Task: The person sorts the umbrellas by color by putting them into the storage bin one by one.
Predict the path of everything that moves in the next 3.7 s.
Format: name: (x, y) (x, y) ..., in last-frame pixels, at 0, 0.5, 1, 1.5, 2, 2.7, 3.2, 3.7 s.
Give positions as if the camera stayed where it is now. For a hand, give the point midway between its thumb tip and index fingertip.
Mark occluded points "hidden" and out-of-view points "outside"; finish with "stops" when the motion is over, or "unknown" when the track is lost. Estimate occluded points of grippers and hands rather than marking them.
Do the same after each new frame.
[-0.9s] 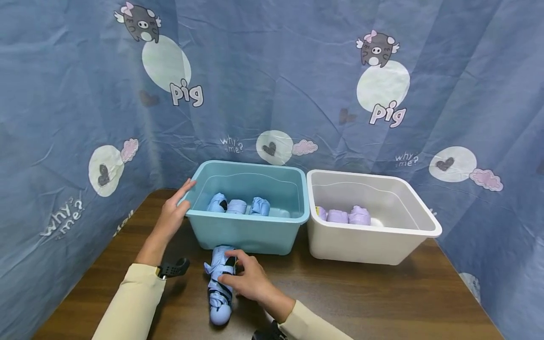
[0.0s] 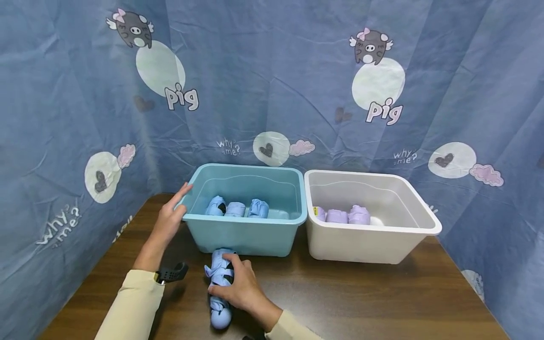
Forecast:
light blue folded umbrella: (221, 288) (224, 286) (227, 287) (232, 288) (239, 290) (264, 220) (266, 189) (269, 188)
right hand: (209, 270) (214, 269) (220, 270) (227, 269) (232, 264) (257, 202) (262, 174) (263, 174)

